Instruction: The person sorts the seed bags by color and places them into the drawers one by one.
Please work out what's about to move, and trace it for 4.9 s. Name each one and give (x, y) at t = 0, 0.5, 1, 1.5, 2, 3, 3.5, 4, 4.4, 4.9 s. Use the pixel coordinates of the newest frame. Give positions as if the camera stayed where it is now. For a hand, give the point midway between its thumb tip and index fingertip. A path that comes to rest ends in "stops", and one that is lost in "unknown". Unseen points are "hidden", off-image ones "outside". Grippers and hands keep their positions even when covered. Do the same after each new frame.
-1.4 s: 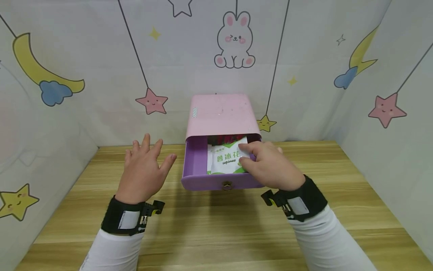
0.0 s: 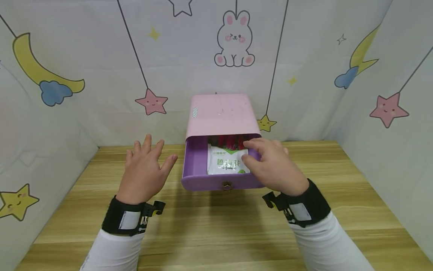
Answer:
purple drawer with ring pull: (227, 173) (227, 173) (227, 173) (227, 173) (227, 173) (227, 172) (226, 173) (227, 171) (227, 168) (227, 163)
right hand: (238, 150) (241, 166) (228, 195) (225, 201) (226, 203) (222, 200) (221, 195) (220, 190) (220, 185) (220, 180)

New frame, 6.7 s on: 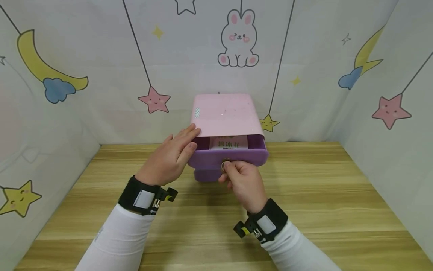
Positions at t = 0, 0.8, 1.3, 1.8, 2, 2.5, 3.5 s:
purple drawer with ring pull: (228, 153) (228, 150) (228, 147) (229, 145) (229, 144) (228, 142) (226, 139)
right hand: (220, 167) (220, 163) (220, 159) (219, 156) (220, 156) (219, 153) (217, 148)

